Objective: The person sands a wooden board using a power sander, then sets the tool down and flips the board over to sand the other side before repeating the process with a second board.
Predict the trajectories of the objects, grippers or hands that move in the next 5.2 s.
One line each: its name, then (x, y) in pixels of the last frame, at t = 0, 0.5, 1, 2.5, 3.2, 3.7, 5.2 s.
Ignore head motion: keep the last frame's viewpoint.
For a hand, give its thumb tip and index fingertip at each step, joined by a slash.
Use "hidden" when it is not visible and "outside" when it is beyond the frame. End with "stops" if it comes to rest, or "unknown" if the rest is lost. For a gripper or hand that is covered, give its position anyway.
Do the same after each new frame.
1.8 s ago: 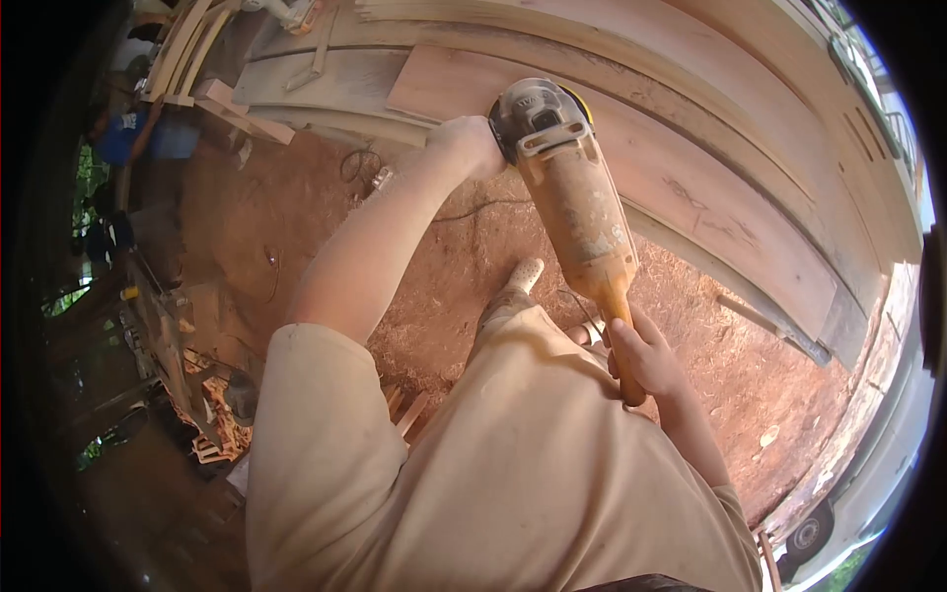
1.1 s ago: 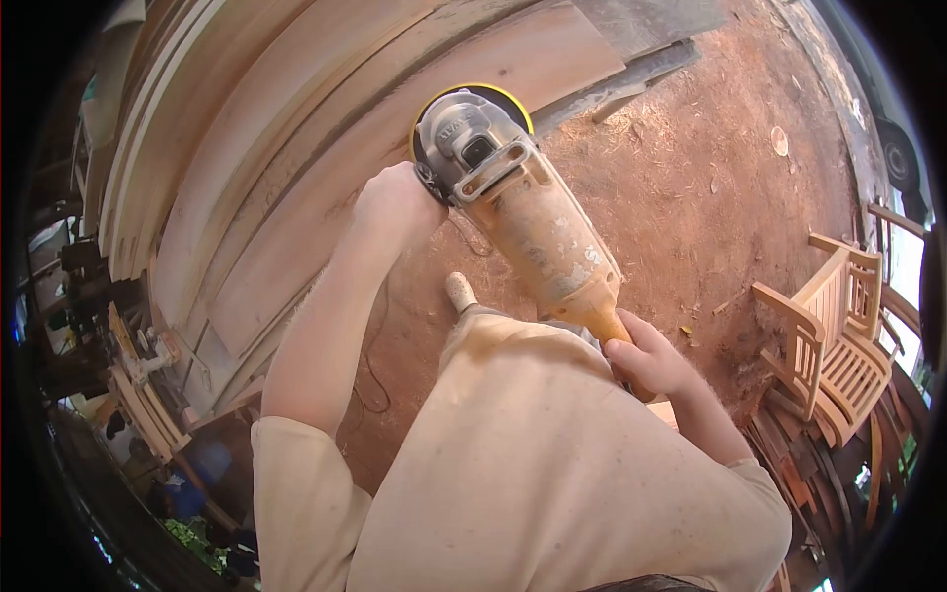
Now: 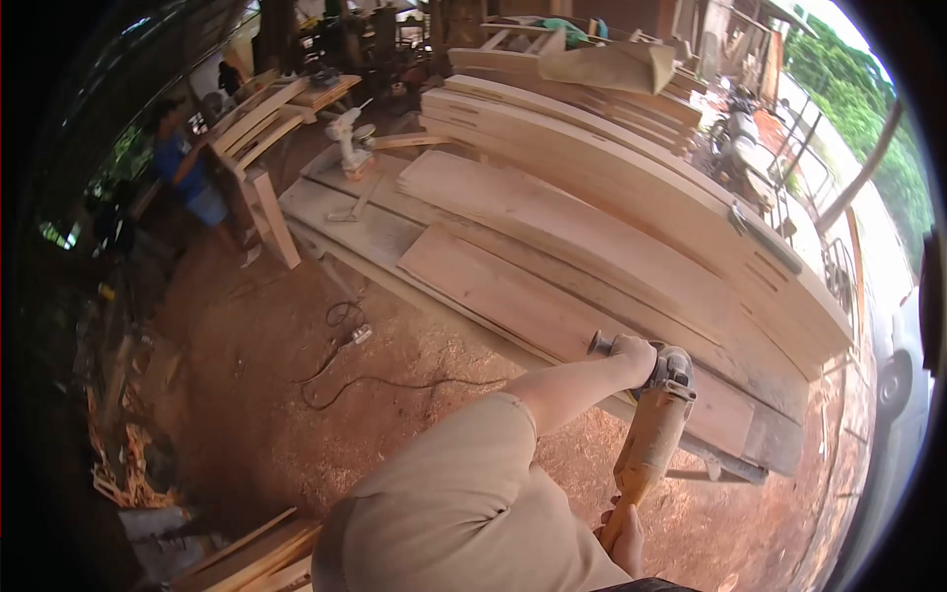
yellow power sander: (656, 429) (484, 327) (422, 273) (731, 487) (632, 401) (453, 292) (670, 396)
left hand: (642, 360)/(640, 357) (449, 275)/(450, 275) (394, 238)/(393, 238) (722, 412)/(722, 406) (616, 335)/(614, 333) (429, 259)/(426, 253) (597, 351)/(588, 343)
right hand: (635, 501)/(619, 497) (516, 395)/(508, 401) (448, 327)/(445, 339) (696, 532)/(678, 529) (604, 475)/(590, 474) (469, 373)/(464, 375) (625, 484)/(617, 477)

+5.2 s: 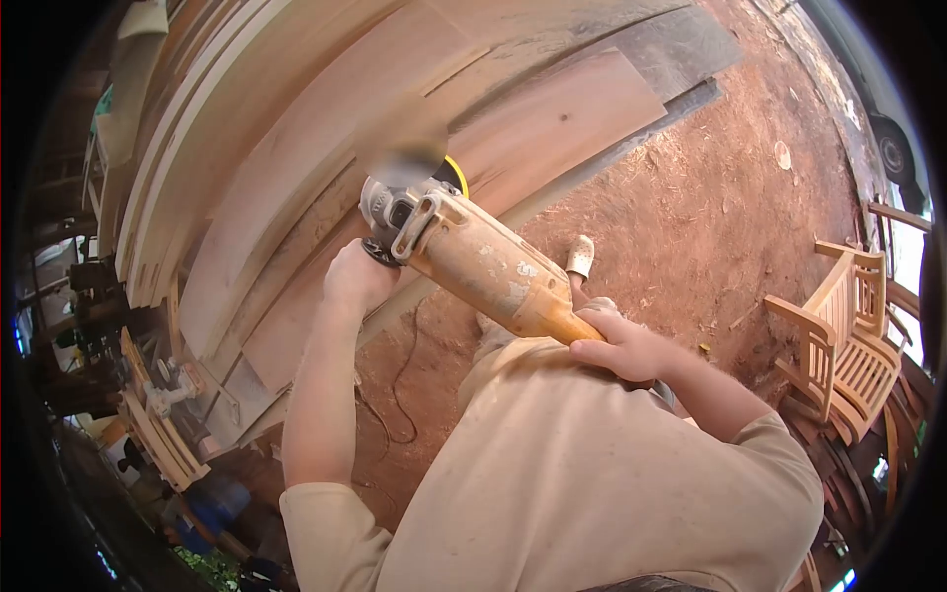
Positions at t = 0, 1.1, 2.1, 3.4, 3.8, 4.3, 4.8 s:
yellow power sander: (476, 262) (686, 187) (788, 74) outside (634, 38) stops
pale pinkish wooden board: (355, 244) (355, 244) (355, 244) (355, 244) (355, 244) (316, 297) (322, 269)
left hand: (393, 258)/(383, 257) (580, 137)/(558, 125) (615, 48)/(606, 51) (480, 326)/(485, 334) (448, 355)/(458, 359) (374, 338)/(401, 317) (326, 283)/(327, 241)
right hand: (572, 347)/(564, 320) (672, 308)/(650, 303) (694, 182)/(690, 160) (658, 84)/(645, 72) (567, 79)/(552, 64) (522, 78)/(506, 62) (608, 96)/(594, 78)

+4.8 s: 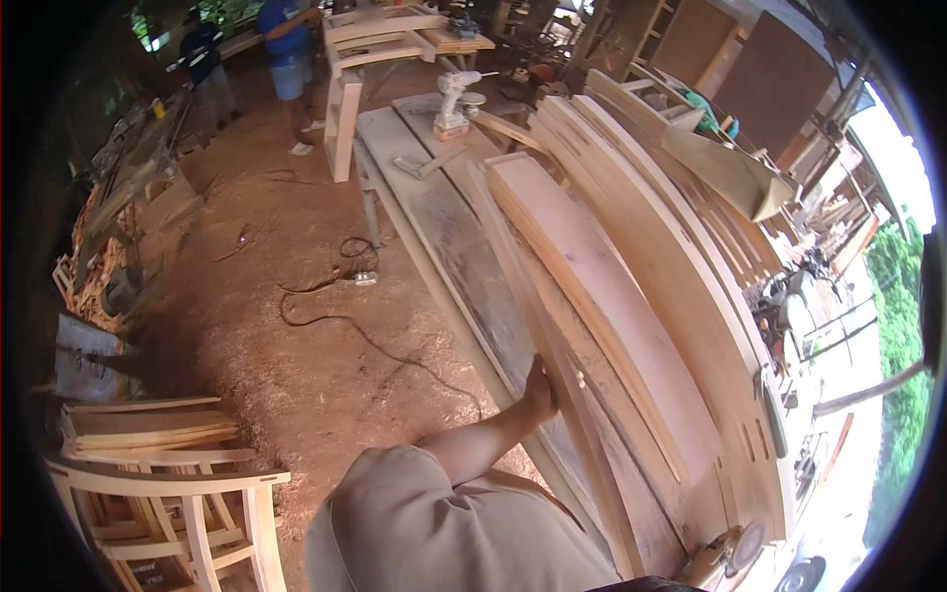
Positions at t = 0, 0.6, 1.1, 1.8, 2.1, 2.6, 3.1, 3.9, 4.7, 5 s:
pale pinkish wooden board: (558, 355) (616, 383) (627, 383) (617, 295) stops
yellow-orange wooden board: (145, 404) (145, 404) (145, 404) (145, 404) (145, 404) (145, 404) (145, 404) (145, 404) (138, 388) (164, 338)
left hand: (539, 349)/(571, 358) (579, 359)/(584, 371) (589, 349)/(586, 354) (423, 412)/(416, 426) (361, 533)/(367, 547) (300, 460)/(313, 472) (286, 522)/(297, 527) (107, 409)/(119, 411) (78, 359)/(76, 370) (127, 287)/(131, 294)
right hand: (658, 553)/(666, 544) (657, 565)/(650, 558) (658, 544)/(666, 537) (701, 442)/(728, 446) (668, 399)/(693, 391) (575, 401)/(608, 398) (530, 407)/(583, 398) (233, 266)/(242, 263) (309, 372)/(324, 383) (298, 357)/(310, 365)

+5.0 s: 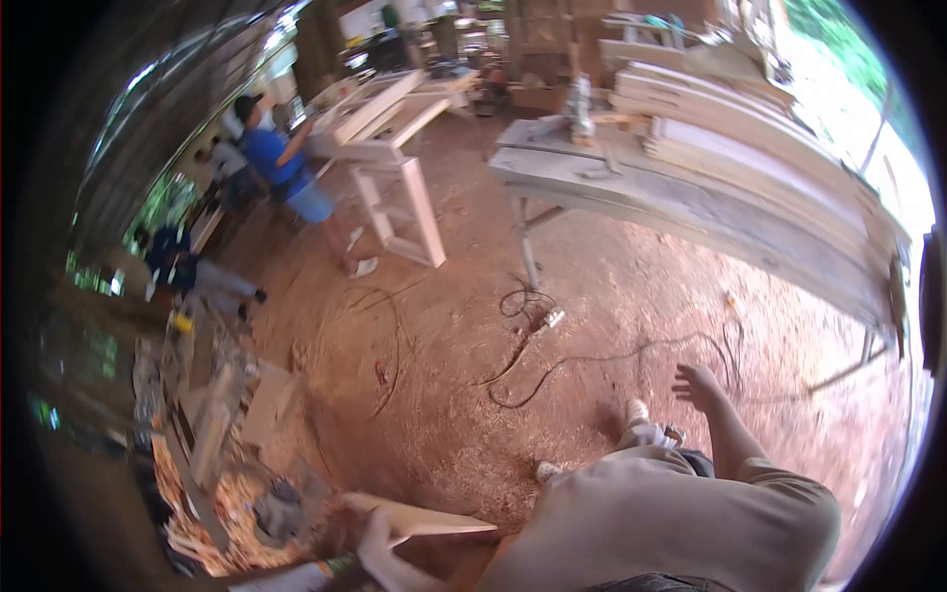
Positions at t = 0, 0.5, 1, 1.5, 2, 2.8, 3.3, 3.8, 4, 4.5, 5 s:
yellow power sander: (898, 294) (898, 294) (898, 294) (898, 294) (898, 294) (898, 294) (898, 294) (898, 294) (898, 294) (897, 300) (883, 329)
yellow-orange wooden board: (422, 519) (620, 400) (748, 301) (759, 324) (754, 272) (780, 262) (794, 263) (797, 249) (806, 254) stops
left hand: (383, 502)/(389, 506) (676, 395)/(658, 392) (790, 255)/(782, 254) (661, 204)/(655, 221) (646, 188)/(638, 207) (731, 214)/(712, 222) (739, 220)/(719, 227) (828, 273)/(812, 266) (845, 290)/(832, 272) (871, 279)/(861, 268) (918, 260)/(908, 263)
right hand: (679, 361)/(676, 366) (721, 370)/(707, 375) (791, 363)/(765, 372) (834, 336)/(826, 335) (814, 264)/(806, 273) (839, 258)/(851, 260) (861, 295)/(869, 295) (902, 338)/(897, 346) (901, 331)/(909, 334) (893, 350)/(893, 352) (891, 375)/(893, 372)

